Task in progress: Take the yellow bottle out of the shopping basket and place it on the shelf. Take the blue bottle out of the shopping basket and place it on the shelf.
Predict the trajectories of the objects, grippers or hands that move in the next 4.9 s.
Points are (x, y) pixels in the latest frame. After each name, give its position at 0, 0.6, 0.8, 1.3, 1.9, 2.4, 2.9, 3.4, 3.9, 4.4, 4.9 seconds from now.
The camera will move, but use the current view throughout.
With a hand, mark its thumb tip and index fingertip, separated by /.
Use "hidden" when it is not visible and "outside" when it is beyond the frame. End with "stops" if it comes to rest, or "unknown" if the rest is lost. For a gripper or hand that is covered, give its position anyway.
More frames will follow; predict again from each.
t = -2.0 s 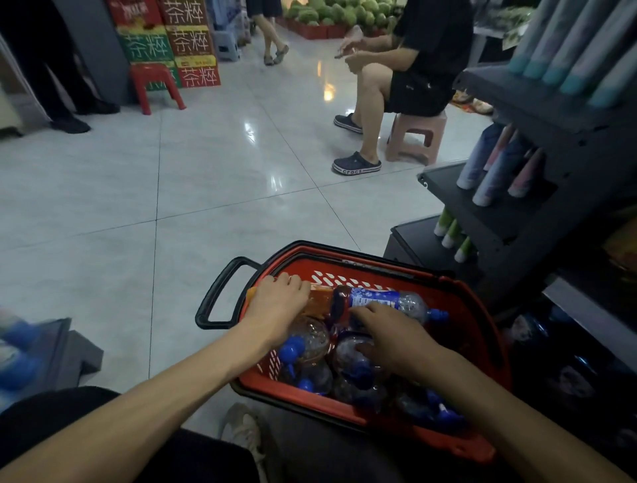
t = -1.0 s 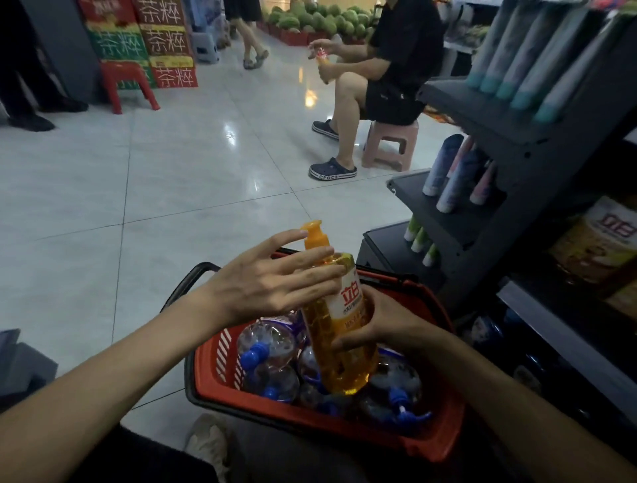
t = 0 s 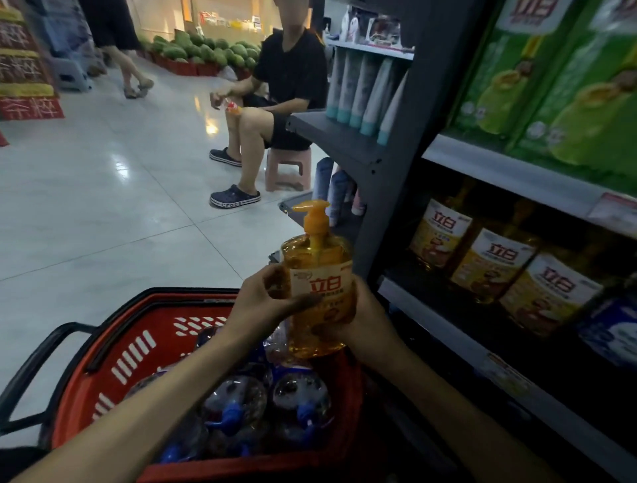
yellow pump bottle of dish soap: (317, 291) (420, 265) (440, 251) (446, 249) (439, 247) stops
red shopping basket: (204, 386) (204, 386) (204, 386) (204, 386) (204, 386) (204, 386) (204, 386) (226, 382) (229, 383) (269, 431) (282, 419)
left hand: (317, 297)/(303, 273) (410, 281)/(399, 244) (427, 268)/(436, 234) (436, 260)/(418, 238) (433, 254)/(421, 232) (422, 269)/(416, 240) (337, 299)/(333, 249) (172, 383)/(149, 339) (174, 396)/(157, 374) (216, 416)/(205, 379) (229, 431)/(221, 392)
right hand: (310, 330)/(330, 279) (396, 295)/(432, 264) (416, 278)/(459, 251) (423, 268)/(469, 254) (425, 267)/(463, 253) (437, 284)/(468, 261) (352, 303)/(385, 252) (315, 371)/(322, 329) (339, 410)/(328, 369) outside/(377, 441) outside/(390, 421)

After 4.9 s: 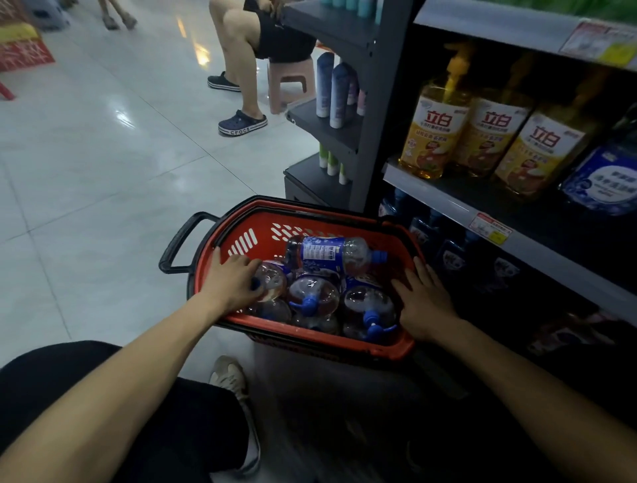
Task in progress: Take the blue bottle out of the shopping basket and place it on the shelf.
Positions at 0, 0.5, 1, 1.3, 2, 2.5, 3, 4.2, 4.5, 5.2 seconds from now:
clear pump bottle with blue label: (328, 253) (340, 253) (344, 252) (346, 241) (395, 212) (514, 235) outside outside outside outside
left hand: (269, 285)/(259, 264) (340, 278)/(343, 231) (346, 278)/(347, 238) (353, 268)/(342, 225) (393, 204)/(380, 194) (525, 244)/(496, 194) outside outside outside outside
right hand: (402, 311)/(394, 274) (395, 308)/(382, 278) (399, 299)/(390, 269) (396, 300)/(387, 271) (394, 252)/(402, 220) (478, 270)/(490, 229) outside outside outside outside

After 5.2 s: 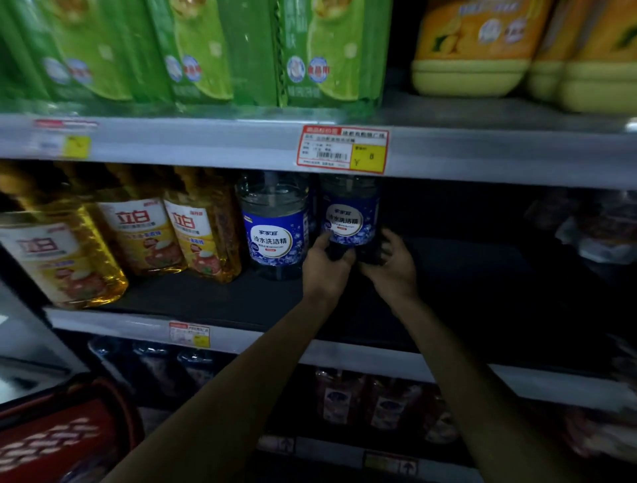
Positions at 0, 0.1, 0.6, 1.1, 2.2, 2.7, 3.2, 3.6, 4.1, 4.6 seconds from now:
clear pump bottle with blue label: (350, 216) (349, 219) (329, 212) stops
left hand: (352, 251)/(333, 230) (349, 263)/(334, 237) (245, 344)/(241, 265) outside outside outside outside outside outside outside
right hand: (354, 261)/(376, 233) (354, 272)/(371, 241) (263, 334)/(294, 252) outside/(27, 387) outside outside outside outside outside outside

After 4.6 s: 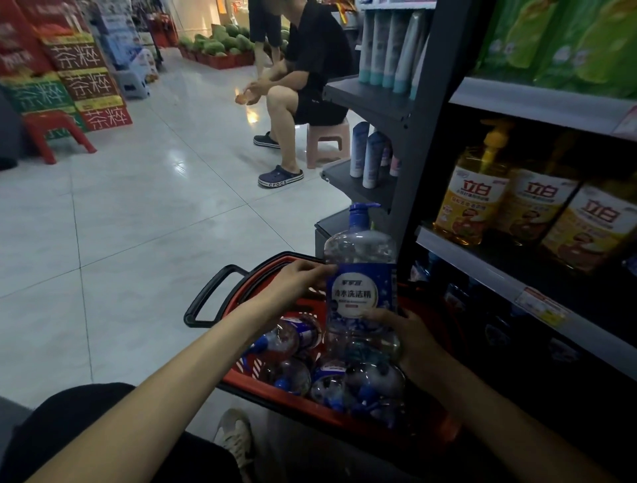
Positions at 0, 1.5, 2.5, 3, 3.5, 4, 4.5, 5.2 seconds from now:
clear pump bottle with blue label: (361, 292) outside outside outside outside stops
clear pump bottle with blue label: (286, 337) (286, 337) (286, 337) (286, 337) (286, 337) (286, 337) (286, 337) (267, 335)
left hand: (338, 265)/(331, 278) outside outside outside outside (447, 325)/(442, 270) (347, 358)/(342, 317) (265, 357)/(261, 341)
right hand: (360, 315)/(361, 303) outside outside outside outside (498, 344)/(524, 279) (410, 387)/(409, 331) (294, 362)/(290, 317)

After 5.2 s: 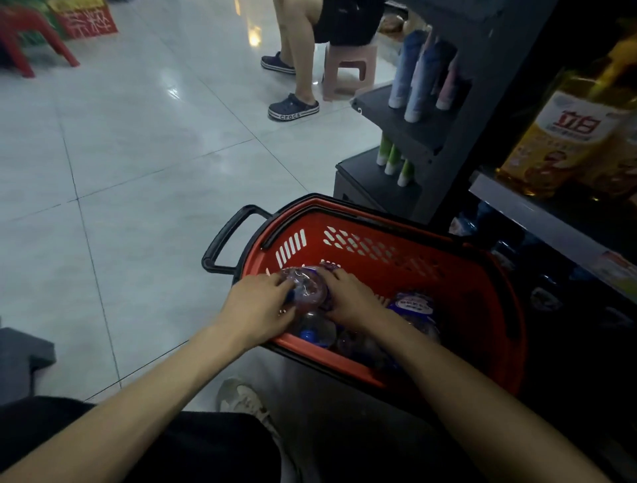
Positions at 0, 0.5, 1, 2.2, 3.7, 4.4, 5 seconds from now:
clear pump bottle with blue label: (304, 289) (302, 286) (297, 285) (488, 265) outside outside outside
left hand: (295, 310)/(288, 291) (296, 289)/(295, 274) (294, 272)/(285, 247) (496, 267)/(474, 229) outside outside outside
right hand: (322, 314)/(318, 267) (300, 319)/(294, 265) (299, 311)/(303, 261) (546, 173)/(530, 170) outside outside outside

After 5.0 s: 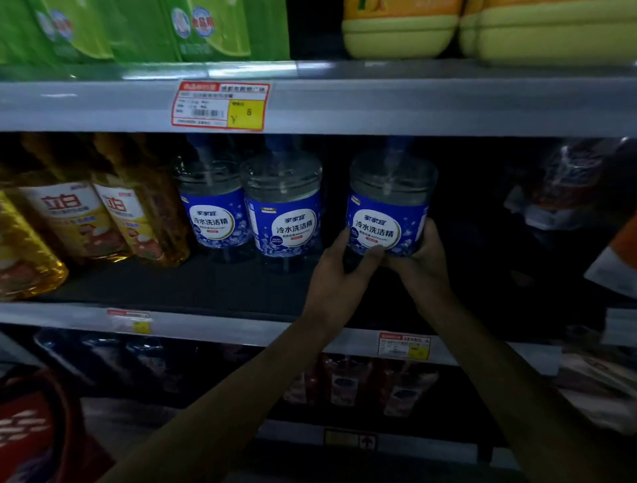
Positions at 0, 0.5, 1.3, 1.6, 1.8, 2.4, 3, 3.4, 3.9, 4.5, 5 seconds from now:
red shopping basket: (38, 433) (38, 433) (38, 433) (38, 433) (38, 433) (38, 433) (38, 433) outside outside outside outside
clear pump bottle with blue label: (388, 214) (375, 198) (367, 198) (368, 202) (368, 202) (368, 202) hidden hidden hidden hidden hidden
left hand: (380, 244)/(367, 222) (382, 219)/(351, 198) (367, 246)/(355, 230) (324, 281)/(318, 254) (216, 320)/(214, 274) outside outside outside outside outside outside
right hand: (367, 257)/(399, 216) (361, 232)/(385, 199) (371, 261)/(401, 219) (345, 285)/(362, 241) (265, 318)/(285, 256) outside outside outside outside outside outside

